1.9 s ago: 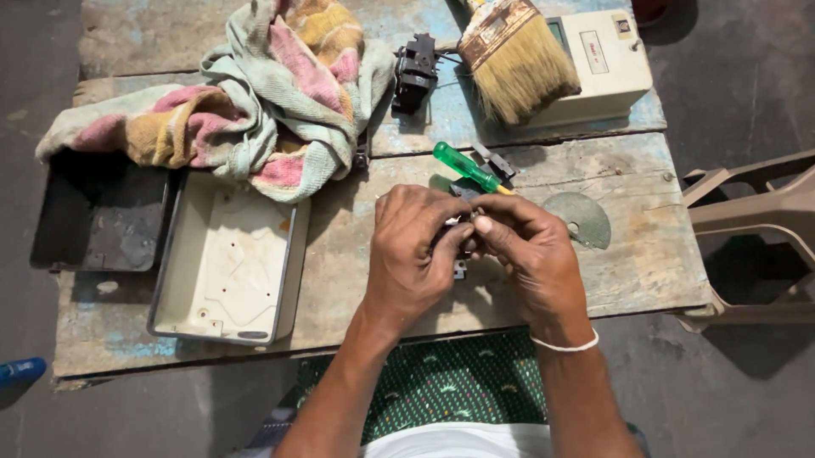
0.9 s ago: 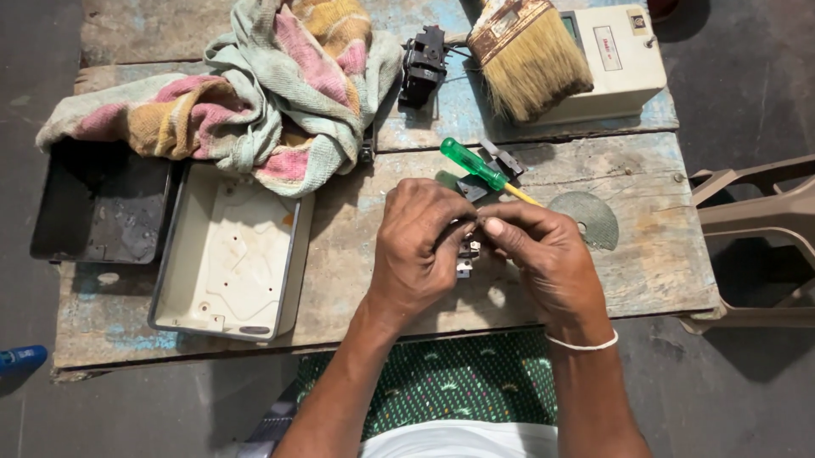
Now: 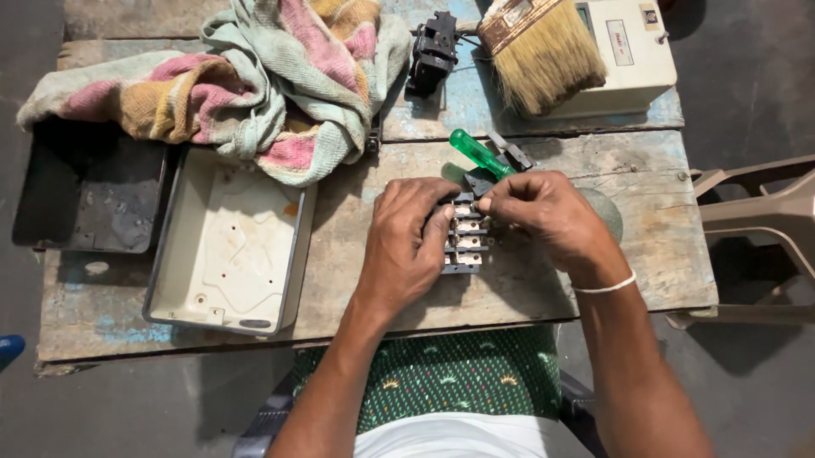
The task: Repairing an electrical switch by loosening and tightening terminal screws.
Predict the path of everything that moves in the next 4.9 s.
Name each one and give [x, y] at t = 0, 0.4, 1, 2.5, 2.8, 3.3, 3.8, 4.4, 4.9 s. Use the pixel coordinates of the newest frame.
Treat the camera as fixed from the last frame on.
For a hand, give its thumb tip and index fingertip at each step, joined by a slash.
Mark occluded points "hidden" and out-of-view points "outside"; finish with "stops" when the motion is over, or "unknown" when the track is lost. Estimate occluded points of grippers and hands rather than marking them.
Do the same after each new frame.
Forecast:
black switch terminal block: [463, 234] [464, 234] [464, 232] [463, 228] [467, 231] [479, 241] stops
small terminal screw with clamp: hidden hidden hidden [499, 232] [504, 234] [520, 223] [521, 233] [511, 235] [511, 235]
left hand: [446, 210]/[452, 192] [449, 208]/[453, 190] [447, 205]/[453, 187] [444, 203]/[451, 182] [450, 204]/[455, 184] [478, 225]/[477, 205] [511, 239]/[512, 221] [503, 240]/[505, 223] [490, 243]/[500, 230]
right hand: [488, 204]/[487, 211] [486, 206]/[490, 211] [484, 202]/[480, 202] [550, 204]/[542, 206] [513, 235]/[516, 221] [527, 225]/[522, 215] [537, 233]/[522, 219] [527, 234]/[513, 222] [523, 233]/[509, 231]

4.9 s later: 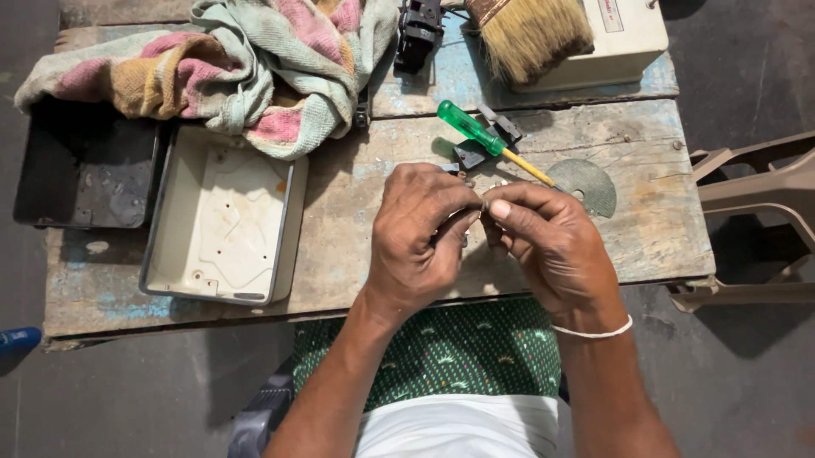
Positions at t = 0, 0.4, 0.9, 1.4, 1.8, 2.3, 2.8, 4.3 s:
black switch terminal block: [450, 170] [442, 205] [441, 207] [436, 205] [434, 207] [438, 208] [392, 202] [417, 201]
small terminal screw with clamp: [485, 205] [479, 198] [468, 193] [459, 192] [459, 194] [459, 194] hidden hidden
left hand: [467, 214]/[474, 200] [427, 209]/[431, 160] [435, 217]/[434, 174] [434, 218]/[432, 172] [443, 235]/[434, 171] [444, 258]/[434, 151] [406, 242]/[376, 146] [432, 248]/[406, 143]
right hand: [501, 207]/[488, 205] [494, 193]/[484, 194] [484, 186]/[478, 194] [472, 188]/[476, 197] [489, 182]/[487, 199] [519, 198]/[512, 204] [488, 196]/[492, 187] [476, 194]/[485, 178]

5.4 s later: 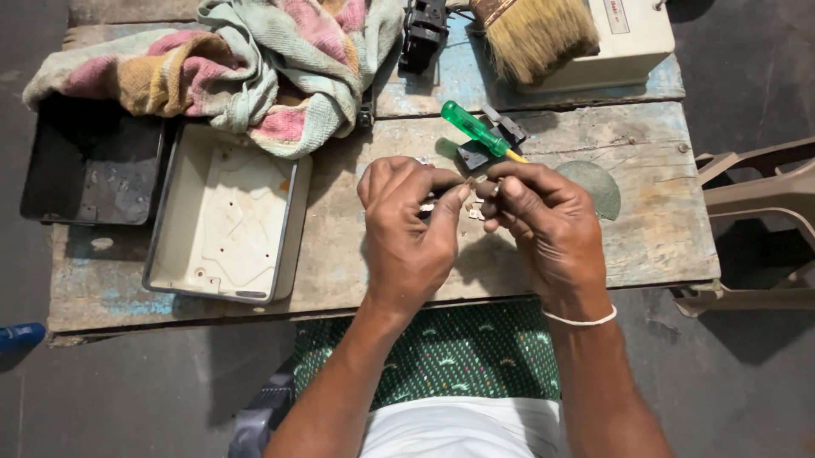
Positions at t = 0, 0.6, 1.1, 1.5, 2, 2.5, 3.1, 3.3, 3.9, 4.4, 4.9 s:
black switch terminal block: [428, 201] [428, 201] [428, 201] [428, 201] hidden hidden [413, 199] [413, 200] [419, 165] stops
small terminal screw with clamp: [469, 184] [468, 185] [465, 184] [471, 187] [479, 189] [466, 197] hidden hidden hidden [461, 201] [462, 198]
left hand: [462, 189]/[459, 187] [461, 186]/[455, 185] [456, 186]/[455, 185] [460, 192]/[455, 192] [468, 197]/[469, 178] [454, 201]/[457, 189] [405, 202]/[409, 186] [407, 201]/[411, 186] [431, 205]/[431, 185] [457, 204]/[453, 187] [451, 205]/[456, 189]
right hand: [509, 184]/[495, 171] [479, 193]/[475, 178] [488, 187]/[470, 166] [490, 184]/[473, 171] [497, 185]/[483, 176] [486, 194]/[473, 190] [476, 181]/[468, 184] [506, 173]/[496, 168] [457, 192]/[466, 178] [474, 206]/[475, 182] [485, 198]/[471, 192]

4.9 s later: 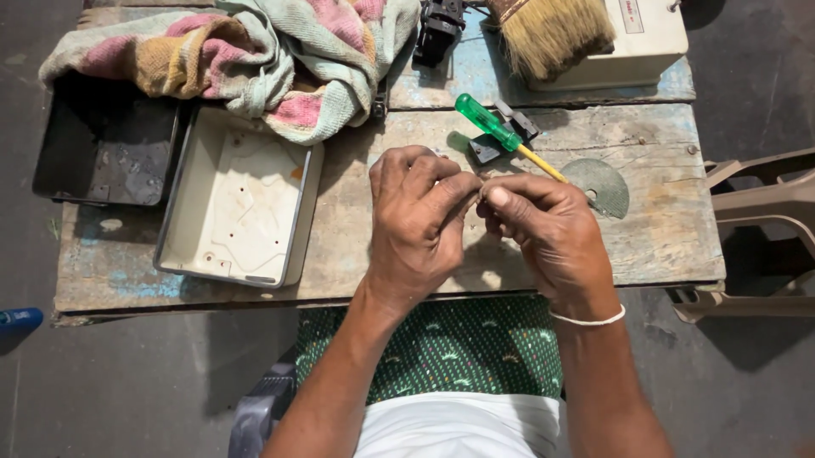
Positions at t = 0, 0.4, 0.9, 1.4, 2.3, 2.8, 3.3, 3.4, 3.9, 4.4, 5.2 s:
black switch terminal block: [438, 156] [438, 156] [432, 171] [425, 184] [419, 184] [422, 186] [428, 189] [428, 189] [430, 189] [405, 188] [390, 202]
green-handled screwdriver: [520, 148] [520, 148] [520, 148] [520, 148] [520, 148] [520, 148] [520, 148] [520, 148] [520, 148] [512, 145] [455, 188]
small terminal screw with clamp: [483, 190] [480, 189] [481, 184] [453, 180] [434, 186] [440, 187] [441, 187] [441, 187] [445, 188] hidden hidden
left hand: [468, 198]/[475, 182] [473, 200]/[473, 185] [464, 198]/[462, 181] [415, 198]/[417, 162] [413, 197]/[415, 164] [446, 230]/[418, 134] [442, 235]/[420, 133] [443, 233]/[420, 134] [442, 231]/[421, 134] [427, 225]/[395, 133] [410, 232]/[378, 152]
right hand: [501, 193]/[486, 186] [497, 191]/[483, 189] [495, 185]/[483, 188] [468, 177]/[461, 185] [448, 181]/[458, 193] [465, 165]/[465, 188] [453, 180]/[461, 192] [452, 181]/[460, 191] [460, 177]/[462, 196] [526, 165]/[539, 150] [485, 195]/[492, 176]

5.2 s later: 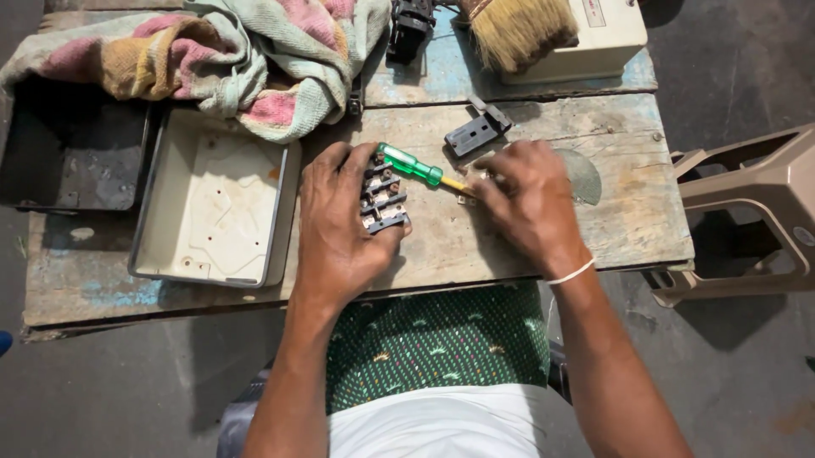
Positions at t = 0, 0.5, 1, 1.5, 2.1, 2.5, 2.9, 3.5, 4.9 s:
black switch terminal block: [382, 196] [391, 200] [401, 197] [413, 190] [429, 199] hidden hidden hidden [413, 186]
black plastic switch cover: [478, 131] [517, 110] [519, 136] [534, 131] stops
small terminal screw with clamp: hidden [456, 146] [456, 146] [451, 154] [444, 168] [452, 176] [453, 175] [453, 179] [433, 194]
left hand: [402, 226]/[369, 147] [407, 233]/[382, 150] [414, 231]/[392, 152] [431, 228]/[403, 144] [437, 180]/[439, 157] [438, 179]/[445, 169] [446, 185]/[445, 172] [444, 189]/[448, 171] [394, 190]/[408, 161]
right hand: [471, 190]/[477, 172] [479, 140]/[518, 103] [491, 161]/[553, 104] [450, 152]/[451, 138] [457, 178]/[454, 156] [470, 175]/[453, 173] [472, 170]/[459, 174] [466, 179]/[453, 178] [440, 190]/[444, 206]

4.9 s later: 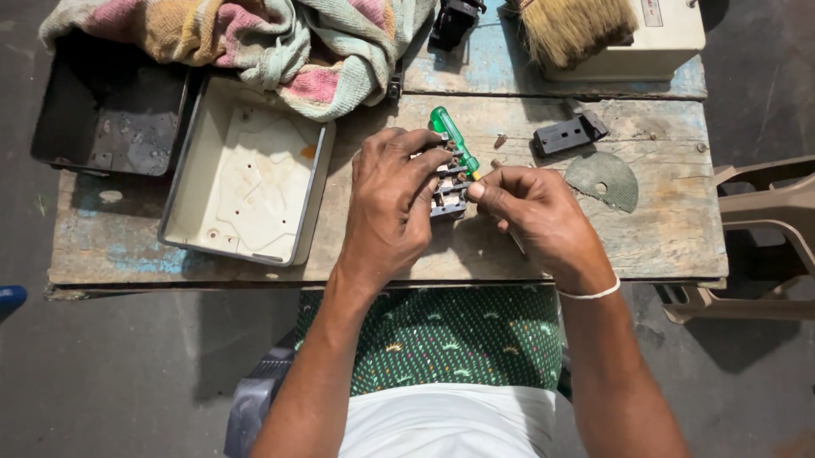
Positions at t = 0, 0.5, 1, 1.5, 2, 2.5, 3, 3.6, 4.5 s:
green-handled screwdriver: [476, 174] [476, 174] [476, 174] [476, 174] [477, 180] [539, 120] [569, 111] [555, 114] [540, 193]
left hand: [427, 184]/[446, 156] [427, 185]/[447, 157] [433, 186]/[447, 158] [433, 185]/[447, 157] [431, 190]/[448, 159] [437, 192]/[443, 160] [473, 217]/[426, 124] [467, 202]/[422, 121] [462, 197]/[423, 125]
right hand: [474, 188]/[476, 205] [466, 190]/[474, 211] [470, 190]/[476, 208] [480, 179]/[484, 205] [478, 201]/[501, 190] [527, 150]/[526, 149] [539, 127]/[554, 110] [528, 130]/[544, 115] [508, 191]/[540, 150]

